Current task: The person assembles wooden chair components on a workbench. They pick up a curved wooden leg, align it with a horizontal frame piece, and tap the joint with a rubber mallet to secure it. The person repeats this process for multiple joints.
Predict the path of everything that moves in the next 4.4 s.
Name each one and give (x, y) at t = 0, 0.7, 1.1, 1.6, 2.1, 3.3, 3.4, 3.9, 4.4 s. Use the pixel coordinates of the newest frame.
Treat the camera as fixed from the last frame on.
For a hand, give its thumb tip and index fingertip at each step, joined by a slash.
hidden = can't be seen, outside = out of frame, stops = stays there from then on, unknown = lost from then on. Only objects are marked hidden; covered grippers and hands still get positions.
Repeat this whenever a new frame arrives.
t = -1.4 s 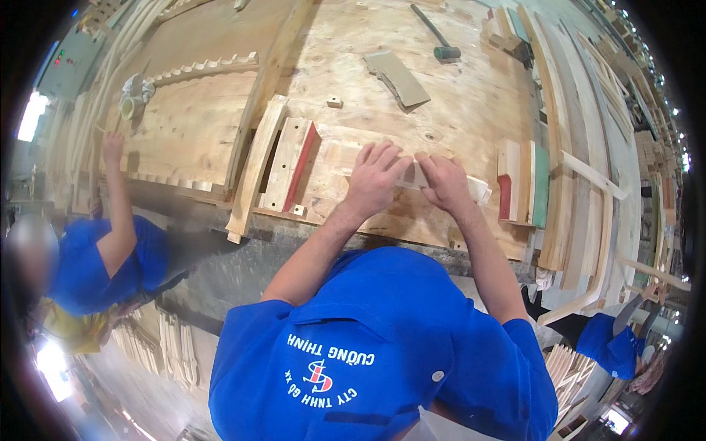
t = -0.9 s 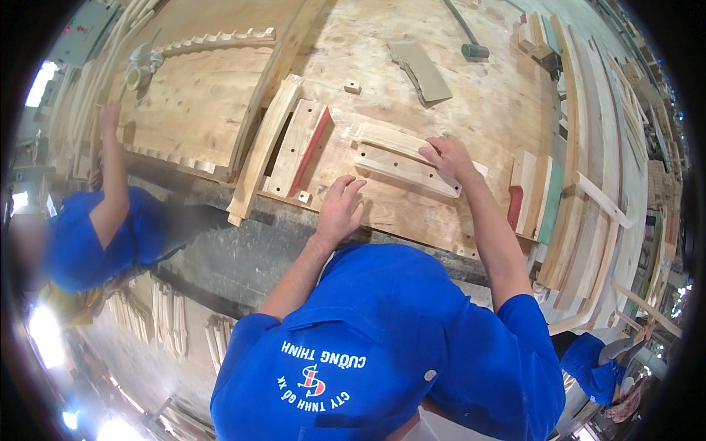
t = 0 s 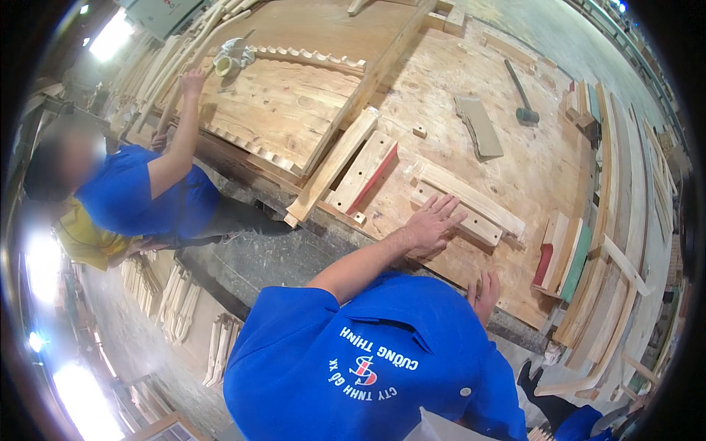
right hand: (471, 285)/(484, 272) (486, 297)/(505, 290) stops

